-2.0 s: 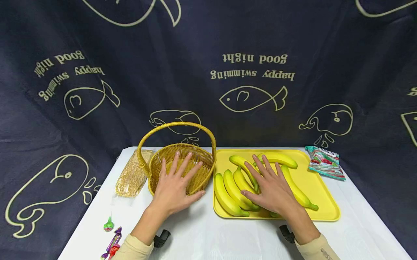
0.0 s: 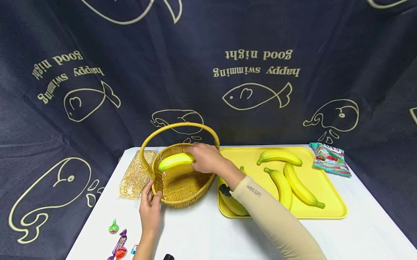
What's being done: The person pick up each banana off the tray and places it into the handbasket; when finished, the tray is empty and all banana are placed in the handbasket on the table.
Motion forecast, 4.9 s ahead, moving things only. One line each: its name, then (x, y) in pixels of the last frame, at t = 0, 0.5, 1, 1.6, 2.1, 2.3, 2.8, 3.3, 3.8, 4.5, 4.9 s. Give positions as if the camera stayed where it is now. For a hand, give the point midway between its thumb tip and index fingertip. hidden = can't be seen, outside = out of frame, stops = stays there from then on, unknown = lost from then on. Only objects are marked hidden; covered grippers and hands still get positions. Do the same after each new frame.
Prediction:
yellow banana: (280, 155) (280, 155) (280, 155) (280, 155) (280, 155) (280, 155) (276, 154) (260, 150) (221, 163) (176, 163) (174, 164)
right hand: (189, 157) (184, 156) (183, 155) (179, 160) (214, 163) (246, 155) (279, 154) (264, 151) (225, 162) (182, 161) (182, 162)

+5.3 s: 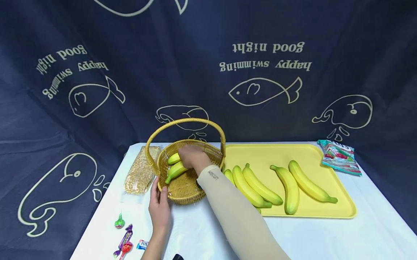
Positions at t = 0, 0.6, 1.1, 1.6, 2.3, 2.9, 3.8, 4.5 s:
yellow banana: (179, 168) (184, 167) (168, 171) stops
yellow banana: (260, 187) (260, 187) (260, 187) (261, 186) (227, 175) (185, 174) (180, 181) (182, 179)
right hand: (186, 163) (184, 163) (233, 170) (252, 178) (229, 174) (188, 172) (188, 180) (188, 172)

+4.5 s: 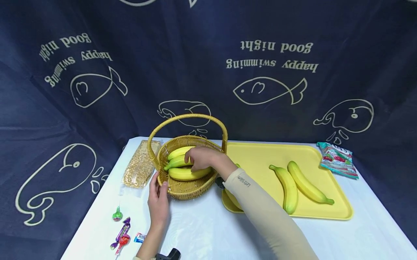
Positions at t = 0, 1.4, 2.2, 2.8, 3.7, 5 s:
yellow banana: hidden (248, 188) (222, 171) (189, 174) (185, 186) (188, 184)
right hand: (189, 168) (243, 178) (223, 171) (190, 175) (187, 183) (245, 182)

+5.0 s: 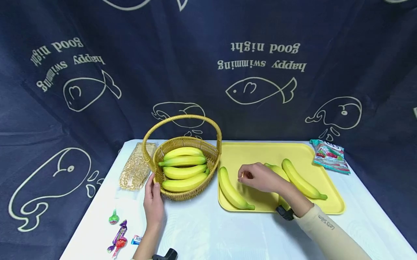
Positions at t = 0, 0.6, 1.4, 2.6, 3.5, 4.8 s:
yellow banana: (230, 192) (228, 191) (223, 181) (167, 166) stops
yellow banana: (281, 176) (281, 176) (281, 176) (281, 176) (281, 176) (285, 186)
right hand: (240, 180) (226, 186) (218, 173) (164, 154) (163, 157) (274, 171)

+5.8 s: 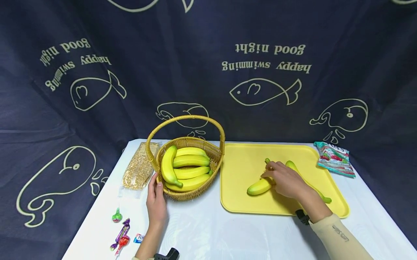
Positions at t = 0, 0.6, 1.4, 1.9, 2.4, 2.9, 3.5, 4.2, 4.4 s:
yellow banana: (266, 182) (264, 183) (215, 161) (198, 161) (186, 166) (179, 168) stops
yellow banana: (295, 170) (295, 170) (295, 170) (295, 170) (295, 170) (295, 170) (295, 170) (295, 170) (301, 189)
right hand: (270, 182) (268, 181) (214, 162) (186, 146) (179, 149) (174, 153) (184, 146) (256, 166) (282, 173)

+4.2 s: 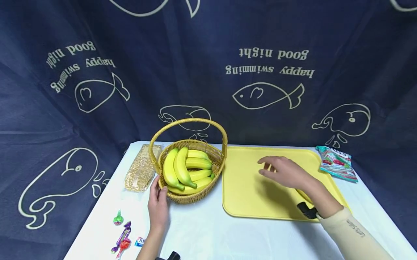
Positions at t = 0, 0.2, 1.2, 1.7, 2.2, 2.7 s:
yellow banana: (304, 194) (308, 193) (284, 191) (241, 185) (202, 162) (193, 165)
right hand: (259, 169) (285, 177) (278, 182) (234, 175) (196, 146) (192, 146)

